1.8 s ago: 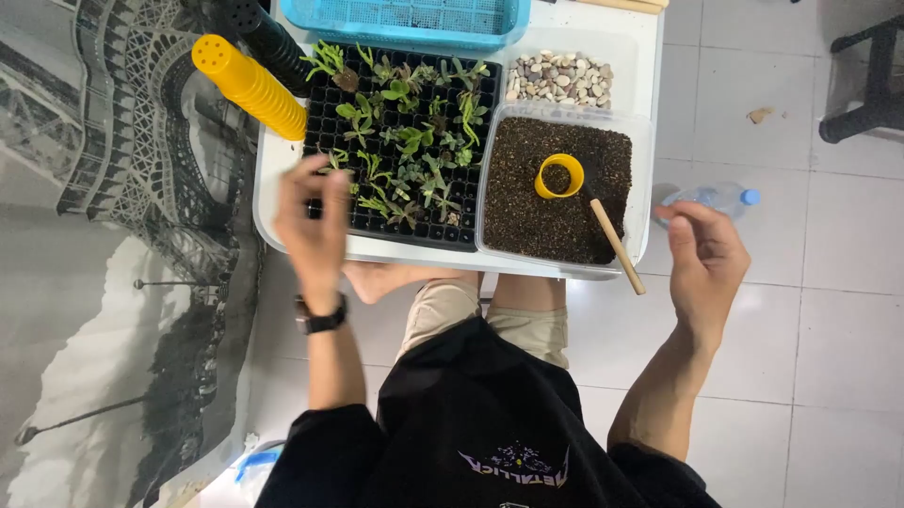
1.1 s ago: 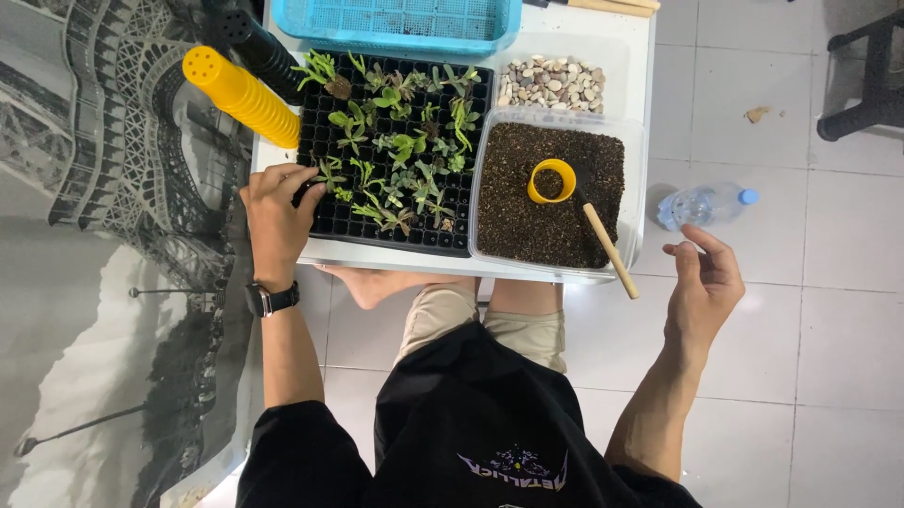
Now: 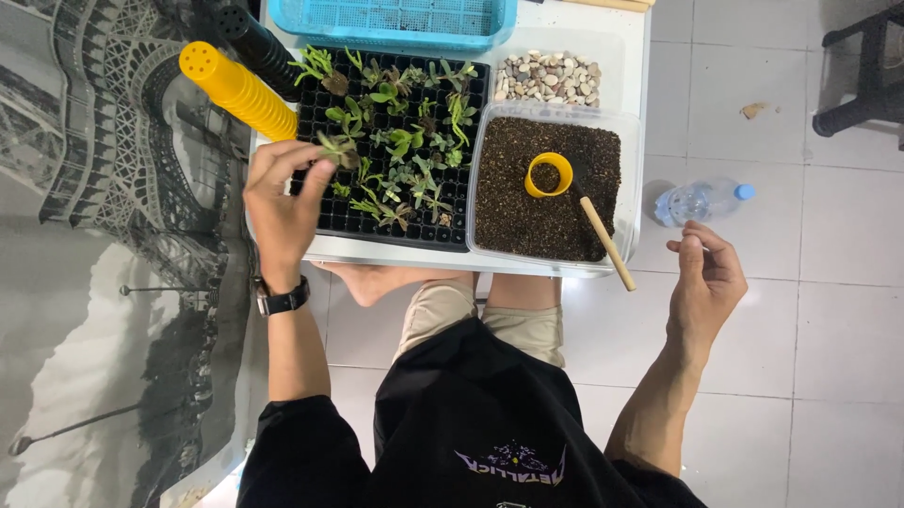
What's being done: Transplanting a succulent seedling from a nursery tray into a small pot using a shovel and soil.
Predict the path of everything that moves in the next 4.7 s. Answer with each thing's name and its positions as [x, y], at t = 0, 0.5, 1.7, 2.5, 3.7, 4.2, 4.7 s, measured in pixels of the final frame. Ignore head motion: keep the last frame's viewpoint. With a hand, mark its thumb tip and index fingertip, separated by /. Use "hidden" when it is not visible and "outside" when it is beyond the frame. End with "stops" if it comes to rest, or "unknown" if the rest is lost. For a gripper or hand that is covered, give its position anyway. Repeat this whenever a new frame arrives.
small green succulent seedling: [336, 150] [507, 188] [558, 159] [563, 167] stops
small shovel with wooden handle: [595, 220] [595, 220] [595, 220] [592, 219] [618, 227] [594, 233] [613, 236]
left hand: [332, 164]/[324, 149] [495, 201]/[497, 181] [539, 168]/[540, 159] [546, 176]/[549, 162] stops
right hand: [691, 240]/[685, 233] [739, 301]/[729, 319] [568, 388]/[552, 389] [603, 236]/[621, 233] [654, 236]/[652, 231] [626, 235]/[624, 234] [648, 240]/[646, 240]

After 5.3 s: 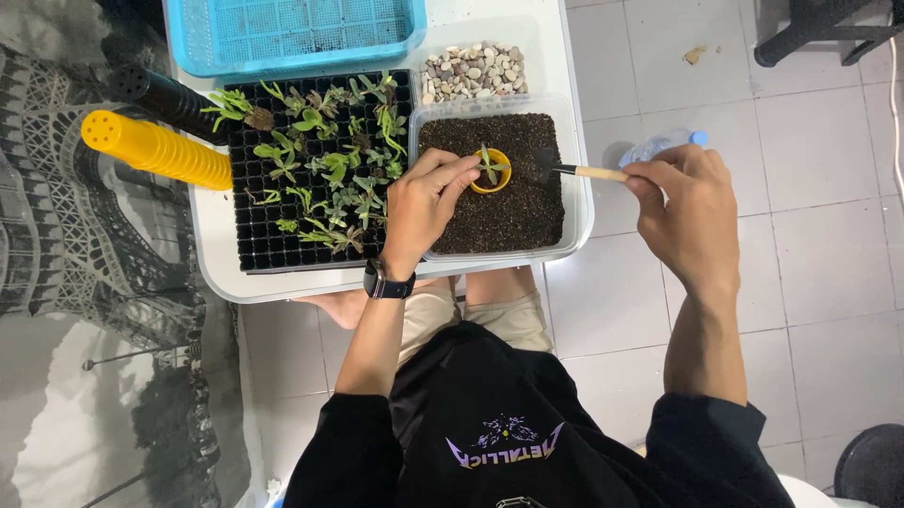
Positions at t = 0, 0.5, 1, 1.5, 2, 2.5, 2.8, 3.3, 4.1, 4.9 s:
small shovel with wooden handle: [596, 172] [575, 156] [572, 156] [580, 206] [538, 217] [535, 223] [573, 210] [583, 181] [581, 182] [571, 215]
right hand: [636, 177]/[626, 166] [604, 155]/[603, 159] [604, 161]/[602, 159] [620, 206]/[610, 205] [560, 216]/[561, 213] [561, 218]/[559, 217] [603, 210]/[603, 208] [627, 180]/[615, 173] [627, 181]/[614, 182] [598, 213]/[600, 215]

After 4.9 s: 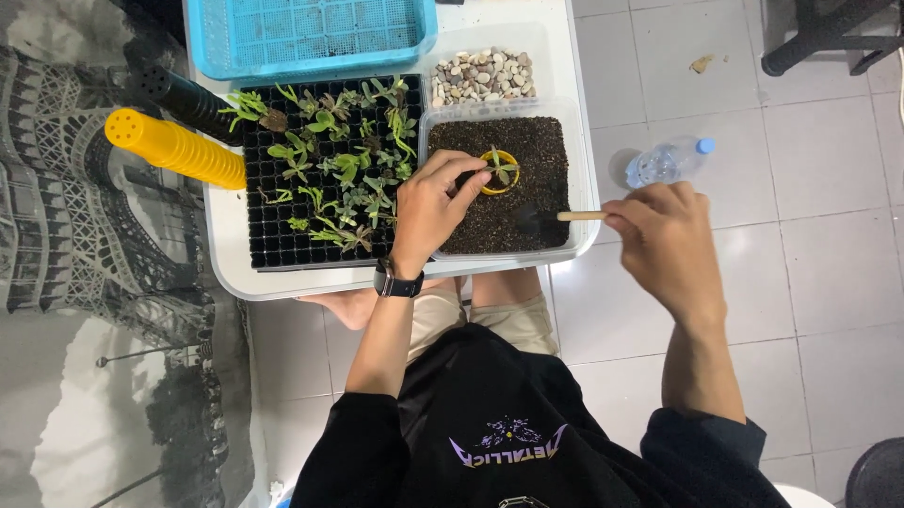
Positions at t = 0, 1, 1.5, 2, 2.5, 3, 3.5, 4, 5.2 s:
small shovel with wooden handle: [578, 216] [568, 219] [562, 206] [587, 211] [574, 212] [580, 215] [602, 174] [584, 161] [592, 164]
right hand: [605, 214]/[607, 216] [599, 222]/[594, 220] [595, 206]/[590, 207] [621, 215]/[616, 209] [603, 211]/[601, 211] [611, 213]/[607, 213] [637, 181]/[632, 173] [614, 167]/[609, 162] [622, 169]/[619, 168]

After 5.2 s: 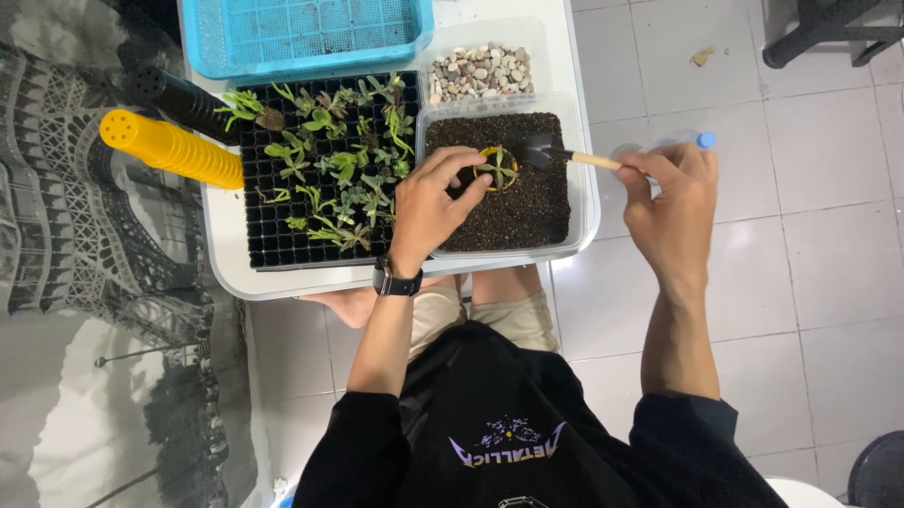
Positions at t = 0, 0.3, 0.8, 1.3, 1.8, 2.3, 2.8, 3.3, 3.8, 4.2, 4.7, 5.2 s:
small shovel with wooden handle: [592, 159] [575, 210] [563, 217] [597, 154] [585, 136] [568, 220] [602, 193] [583, 141] [574, 138] [603, 189] [564, 220] [608, 165]
left hand: [487, 176]/[486, 162] [486, 176]/[484, 163] [474, 166]/[486, 152] [475, 171]/[486, 150] [474, 164]/[486, 149] [473, 166]/[482, 142] [508, 196]/[477, 122] [501, 196]/[484, 135] [499, 184]/[475, 159] [506, 195]/[475, 134] [498, 185]/[476, 119] [488, 189]/[467, 115]
right hand: [623, 164]/[620, 162] [604, 206]/[602, 208] [595, 218]/[590, 211] [634, 160]/[626, 150] [621, 143]/[617, 135] [598, 213]/[593, 214] [640, 198]/[630, 190] [620, 150]/[614, 142] [609, 142]/[605, 138] [646, 192]/[634, 184] [602, 218]/[588, 211] [644, 174]/[637, 161]

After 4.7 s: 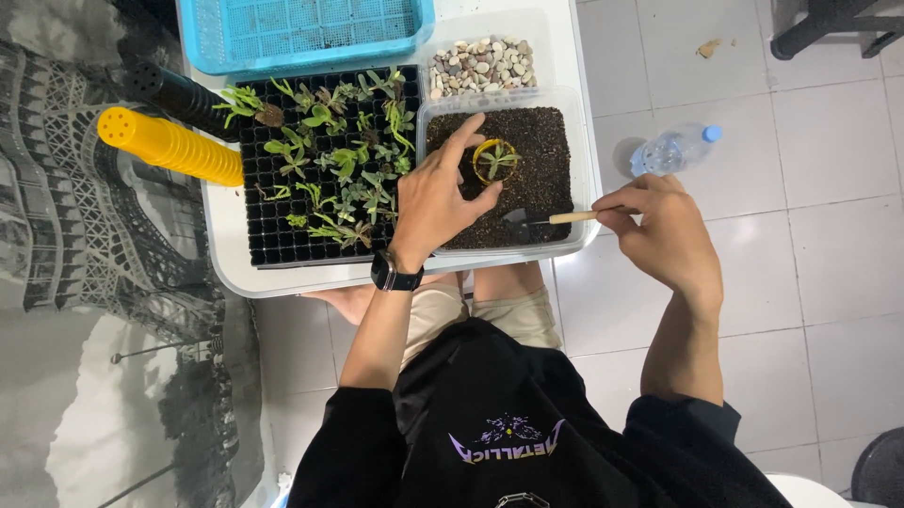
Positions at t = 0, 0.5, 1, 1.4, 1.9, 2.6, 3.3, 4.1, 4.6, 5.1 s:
small shovel with wooden handle: [568, 217] [613, 160] [574, 136] [591, 203] [567, 218] [585, 145] [567, 222] [603, 142] [554, 226] [607, 195]
right hand: [607, 215]/[593, 208] [651, 169]/[643, 156] [613, 137]/[609, 135] [627, 203]/[622, 201] [602, 217]/[596, 211] [627, 148]/[620, 150] [604, 220]/[596, 217] [638, 149]/[633, 149] [587, 221]/[580, 222] [647, 204]/[638, 196]

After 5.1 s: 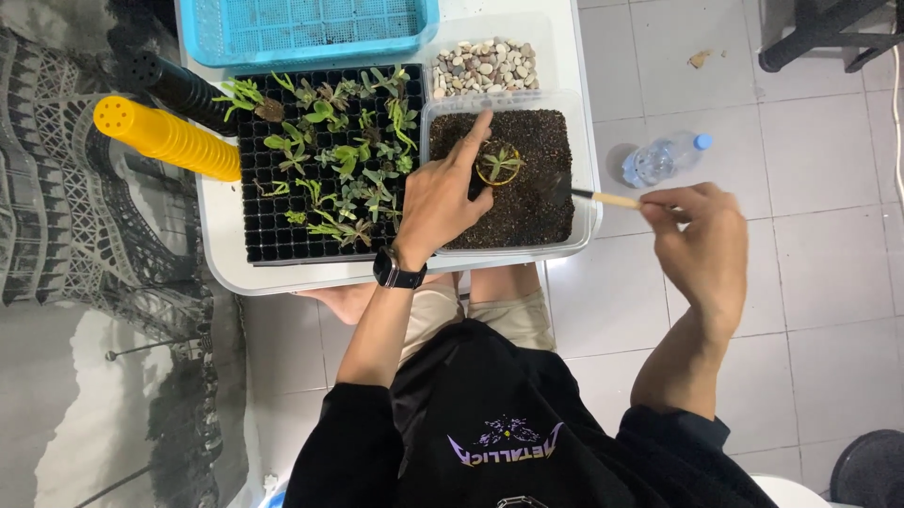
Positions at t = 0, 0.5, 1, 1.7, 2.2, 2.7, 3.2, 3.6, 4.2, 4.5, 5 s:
small shovel with wooden handle: [610, 199] [609, 155] [560, 223] [596, 155] [566, 218] [610, 158] [591, 193] [594, 195] [600, 177] [563, 213] [595, 173]
left hand: [489, 186]/[483, 111] [487, 195]/[485, 107] [494, 195]/[485, 102] [495, 198]/[482, 105] stops
right hand: [650, 209]/[641, 201] [647, 165]/[645, 165] [593, 221]/[587, 222] [635, 162]/[630, 166] [595, 215]/[592, 217] [644, 172]/[641, 168] [621, 197]/[619, 198] [629, 206]/[626, 202] [633, 186]/[633, 189] [592, 214]/[592, 213] [634, 184]/[632, 181]

